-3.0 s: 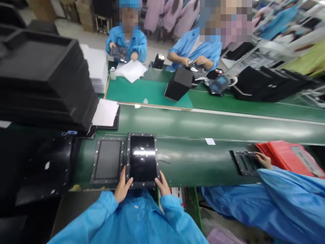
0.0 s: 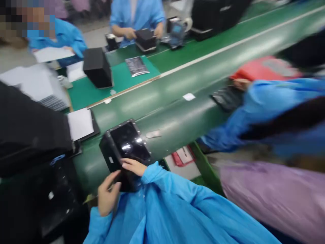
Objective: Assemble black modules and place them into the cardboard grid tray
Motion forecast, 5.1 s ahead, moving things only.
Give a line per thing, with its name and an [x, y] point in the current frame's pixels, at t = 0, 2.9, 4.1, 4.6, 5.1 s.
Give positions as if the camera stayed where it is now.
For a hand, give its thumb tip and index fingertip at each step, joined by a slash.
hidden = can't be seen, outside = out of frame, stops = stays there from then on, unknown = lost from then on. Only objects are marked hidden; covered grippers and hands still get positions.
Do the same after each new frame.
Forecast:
black hinged fixture: [122, 155] [132, 144] stops
black hinged fixture: [52, 197] [69, 192] [48, 199] [59, 193] [63, 193]
right hand: [123, 165]/[120, 160] [85, 187]/[92, 177] [72, 180]/[80, 175] unknown

